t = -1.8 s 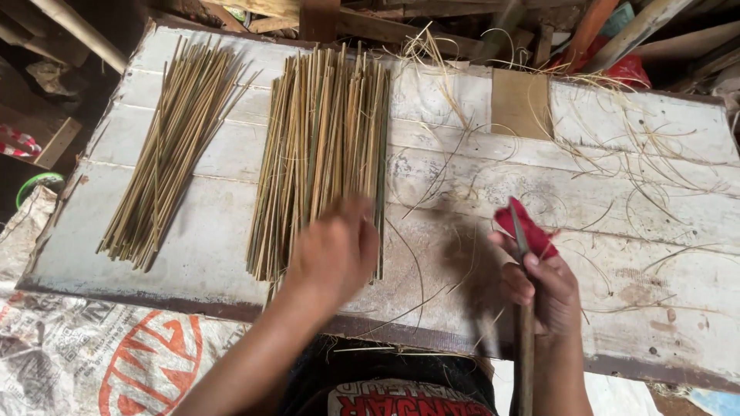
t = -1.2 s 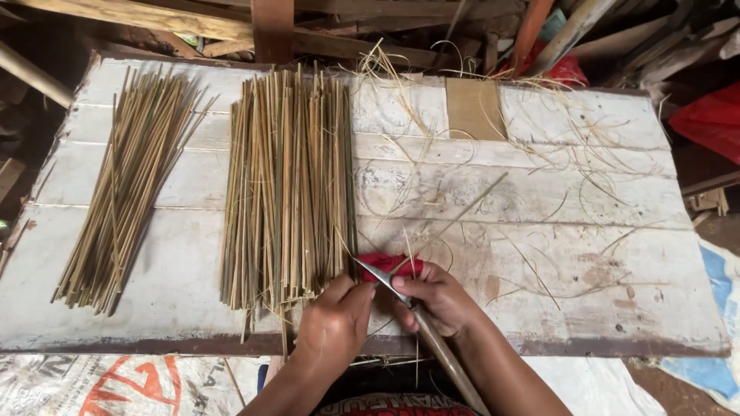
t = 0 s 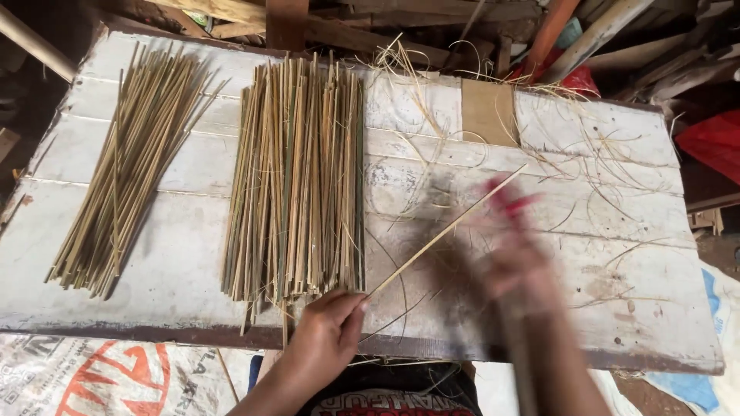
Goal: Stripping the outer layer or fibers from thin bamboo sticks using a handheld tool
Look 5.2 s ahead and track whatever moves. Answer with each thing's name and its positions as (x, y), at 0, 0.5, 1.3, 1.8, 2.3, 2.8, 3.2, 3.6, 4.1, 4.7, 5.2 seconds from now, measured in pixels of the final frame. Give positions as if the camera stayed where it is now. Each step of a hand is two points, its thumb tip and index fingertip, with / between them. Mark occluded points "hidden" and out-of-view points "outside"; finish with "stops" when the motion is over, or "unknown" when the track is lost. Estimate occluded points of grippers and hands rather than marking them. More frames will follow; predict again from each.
long-handled knife: (517, 318) (571, 285) (443, 340) (518, 305) (523, 282) (578, 267) (495, 311) (423, 331) (421, 331) (465, 316) (436, 324)
thin bamboo stick: (439, 236) (440, 254) (434, 239) (429, 242) (445, 248) (431, 249) (435, 243) (437, 234) (434, 238) (445, 243) (437, 238)
left hand: (364, 306)/(365, 320) (359, 322)/(364, 327) (366, 314)/(380, 303) (363, 318)/(379, 307) (364, 324)/(376, 314) (349, 320)/(360, 316) (354, 306)/(366, 301) (364, 293)/(374, 290) (361, 296)/(370, 293) (354, 303)/(361, 300) (355, 299)/(362, 295)
right hand: (510, 228)/(488, 194) (558, 203)/(546, 193) (426, 281)/(415, 244) (502, 244)/(490, 237) (503, 213)/(497, 216) (566, 192)/(548, 154) (460, 242)/(451, 219) (401, 288)/(385, 267) (396, 288)/(382, 269) (435, 264)/(418, 243) (411, 276)/(400, 268)

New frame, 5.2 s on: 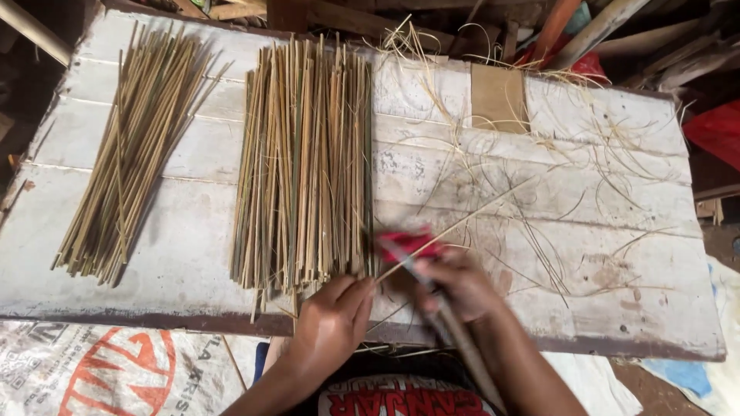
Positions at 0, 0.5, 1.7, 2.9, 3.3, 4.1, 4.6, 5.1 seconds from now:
long-handled knife: (446, 317) (440, 313) (474, 314) (510, 302) (522, 298) (436, 324) (515, 309) (485, 321)
thin bamboo stick: (449, 230) (381, 279) (389, 291) (353, 227) (429, 245) (415, 260) (401, 275) (426, 255)
left hand: (365, 291)/(372, 287) (368, 293)/(376, 292) (389, 304)/(391, 320) (363, 227)/(376, 224) (325, 256)/(323, 217) (385, 279)/(391, 280) (367, 292)/(375, 291) (377, 299)/(383, 304)
right hand: (421, 269)/(409, 261) (407, 272)/(404, 279) (446, 259)/(427, 245) (530, 225)/(477, 208) (520, 242)/(503, 224) (415, 279)/(404, 268) (494, 241)/(486, 193) (474, 246)/(469, 219)

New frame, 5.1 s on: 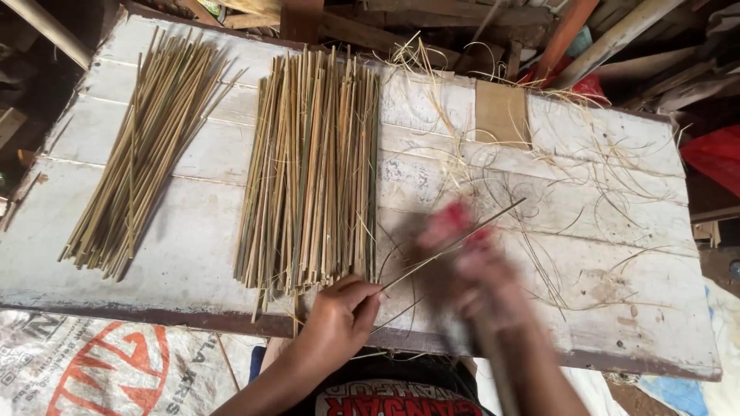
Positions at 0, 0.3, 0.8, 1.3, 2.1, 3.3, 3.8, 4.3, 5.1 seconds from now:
long-handled knife: (483, 324) (539, 287) (536, 280) (527, 286) (507, 302) (469, 318) (452, 323) (428, 329) (455, 319)
thin bamboo stick: (428, 257) (430, 260) (431, 253) (426, 249) (424, 263) (433, 243) (425, 243) (423, 250) (420, 243)
left hand: (378, 297)/(384, 303) (368, 309)/(371, 319) (365, 311)/(366, 325) (362, 314)/(370, 313) (363, 316)/(379, 309) (369, 308)/(382, 305) (367, 315)/(385, 287) (370, 310)/(392, 299) (365, 301)/(374, 317)
right hand: (475, 250)/(470, 224) (518, 215)/(525, 196) (512, 219)/(500, 186) (501, 221)/(492, 179) (477, 231)/(460, 206) (447, 266)/(437, 221) (444, 265)/(435, 266) (409, 288)/(394, 251) (423, 270)/(412, 264)

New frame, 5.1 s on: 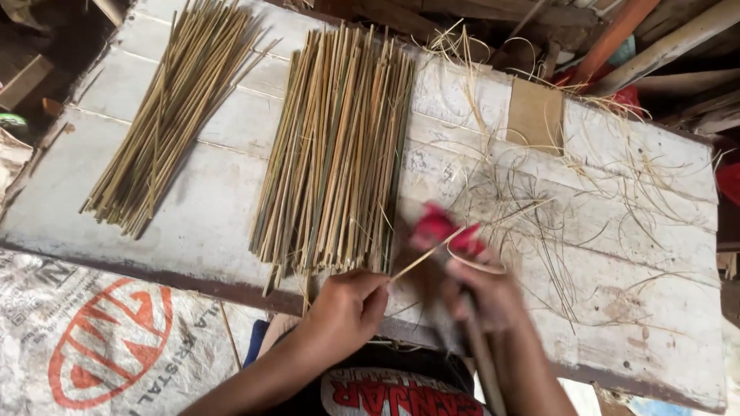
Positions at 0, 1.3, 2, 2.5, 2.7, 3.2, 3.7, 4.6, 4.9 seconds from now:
long-handled knife: (473, 324) (450, 284) (353, 179) (509, 243) (521, 272) (529, 302) (531, 304) (549, 328) (478, 343)
thin bamboo stick: (445, 243) (367, 243) (162, 111) hidden hidden hidden hidden hidden hidden
thin bamboo stick: hidden hidden hidden hidden hidden hidden (412, 113) (476, 259) (479, 247)
left hand: (383, 294)/(391, 311) (347, 264)/(351, 264) (159, 157)/(162, 155) (246, 165)/(226, 144) (355, 195)/(333, 195) (341, 204)/(339, 200) (367, 222)/(369, 208) (388, 305)/(395, 303) (391, 287)/(400, 287)
right hand: (446, 270)/(434, 262) (426, 215)/(407, 204) (281, 82)/(291, 79) (499, 188)/(477, 163) (514, 221)/(511, 209) (529, 245)/(527, 240) (522, 252)/(519, 241) (535, 246)/(527, 231) (467, 275)/(463, 235)

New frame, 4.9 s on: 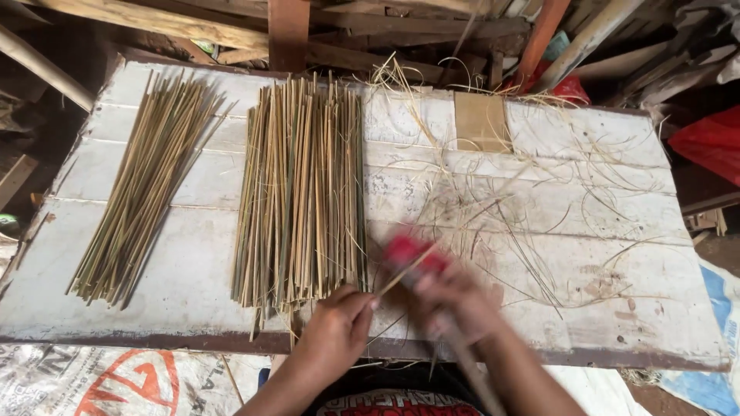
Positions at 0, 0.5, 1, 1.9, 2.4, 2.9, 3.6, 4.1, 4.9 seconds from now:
long-handled knife: (451, 335) (547, 287) (571, 282) (452, 323) (474, 336) (450, 323) (516, 311) (451, 310) (541, 281)
thin bamboo stick: (437, 245) (433, 243) (428, 272) (454, 249) (461, 241) (447, 237) (442, 250) (447, 235) (449, 239)
left hand: (364, 298)/(374, 297) (352, 317)/(360, 318) (348, 327)/(354, 326) (367, 303)/(373, 303) (379, 319)/(385, 316) (369, 309)/(377, 308) (354, 320)/(360, 315) (367, 290)/(370, 284) (352, 289)/(353, 287)
right hand: (428, 273)/(422, 236) (526, 217)/(508, 184) (561, 203)/(535, 180) (429, 285)/(415, 269) (450, 282)/(429, 257) (421, 281)/(405, 264) (484, 237)/(462, 214) (426, 266)/(420, 256) (524, 206)/(511, 201)

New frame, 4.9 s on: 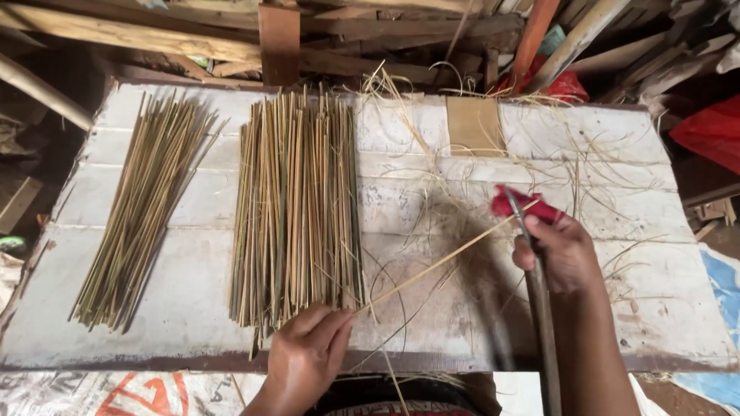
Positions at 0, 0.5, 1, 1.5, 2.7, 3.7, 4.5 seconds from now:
long-handled knife: (540, 298) (534, 311) (514, 307) (517, 316) (469, 337) (529, 329) (473, 340)
thin bamboo stick: (445, 258) (445, 257) (440, 256) (436, 264) (339, 336) (305, 224) (400, 284)
left hand: (349, 311)/(350, 309) (350, 312)/(346, 309) (343, 305)/(342, 305) (331, 309)/(336, 312) (369, 318)/(374, 318) (319, 235)/(331, 228) (371, 300)/(377, 302)
right hand: (520, 222)/(508, 216) (506, 239)/(506, 256) (486, 242)/(465, 218) (488, 252)/(479, 241) (441, 284)/(421, 259) (531, 275)/(510, 262) (444, 280)/(429, 255)

